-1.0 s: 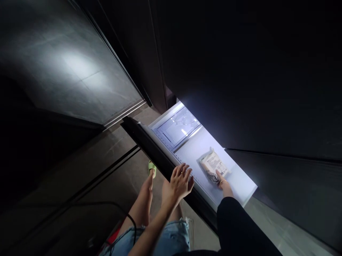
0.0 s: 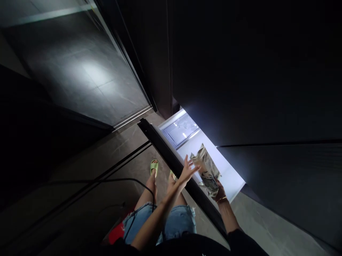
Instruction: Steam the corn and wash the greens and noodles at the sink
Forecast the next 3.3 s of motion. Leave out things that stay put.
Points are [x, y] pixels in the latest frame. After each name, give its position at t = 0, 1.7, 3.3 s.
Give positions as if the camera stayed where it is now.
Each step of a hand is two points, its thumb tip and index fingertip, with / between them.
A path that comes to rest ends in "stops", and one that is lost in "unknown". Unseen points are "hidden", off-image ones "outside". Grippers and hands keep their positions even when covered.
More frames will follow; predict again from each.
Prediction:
black-fronted freezer drawer: [193, 162] [210, 154] hidden
left hand: [201, 167]/[192, 154] [138, 158]/[139, 153] outside

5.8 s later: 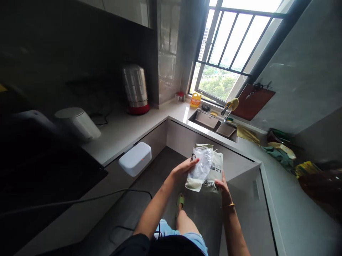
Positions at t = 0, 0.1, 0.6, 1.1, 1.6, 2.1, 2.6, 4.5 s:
plastic food packet: [205, 169] [205, 160] [200, 131] [218, 134] [245, 142] [245, 142] hidden hidden
steel steamer tiers with lid: [135, 86] [135, 86] [135, 86] [135, 86] [135, 86] [135, 86] [135, 86] [134, 76]
left hand: [199, 158]/[201, 161] [202, 153]/[203, 155] [200, 129]/[198, 130] unknown
right hand: [216, 180]/[216, 166] [214, 167]/[214, 157] [205, 130]/[205, 131] [220, 133]/[222, 135] [246, 141]/[248, 143] [246, 136]/[249, 138] [195, 119]/[192, 121] [145, 79]/[143, 81]

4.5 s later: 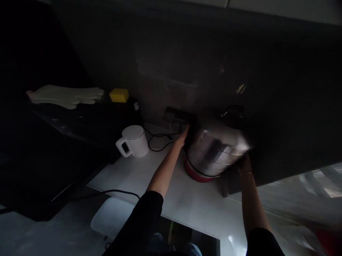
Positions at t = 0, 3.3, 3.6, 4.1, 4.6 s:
steel steamer tiers with lid: [218, 144] [119, 165] stops
red pot with steel interior: [200, 171] [200, 171] [200, 171] [205, 161] [202, 164]
left hand: [191, 126]/[197, 129] [55, 178]/[55, 174] [50, 180]/[51, 175] [189, 163]/[187, 157] [194, 169]/[194, 168]
right hand: [247, 151]/[240, 150] [165, 168]/[165, 167] [178, 175]/[178, 173] [212, 174]/[216, 181] [213, 177]/[214, 175]

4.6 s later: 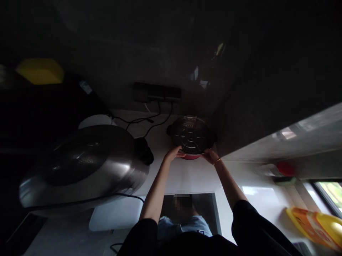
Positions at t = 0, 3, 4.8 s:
red pot with steel interior: [191, 139] hidden outside
perforated steel steaming plate: [191, 134] hidden outside
right hand: [203, 149]/[204, 147] outside outside

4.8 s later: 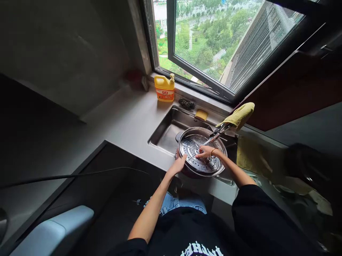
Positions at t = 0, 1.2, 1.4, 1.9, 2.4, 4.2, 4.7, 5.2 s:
perforated steel steaming plate: [200, 154] [199, 154] [199, 154] [198, 156] [202, 158] hidden [250, 143] [243, 171]
left hand: [187, 155]/[182, 149] [188, 131]/[182, 132] [187, 132]/[183, 133] [185, 132]/[185, 135] [186, 132]/[186, 135] [184, 138]/[184, 135] stops

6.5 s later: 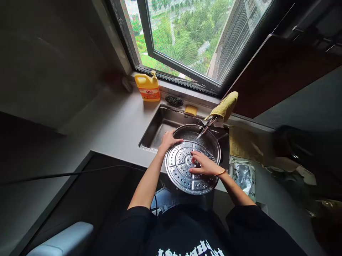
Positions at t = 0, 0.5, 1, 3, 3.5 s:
red pot with steel interior: [196, 144] [197, 144] [197, 145] [193, 151] [194, 152]

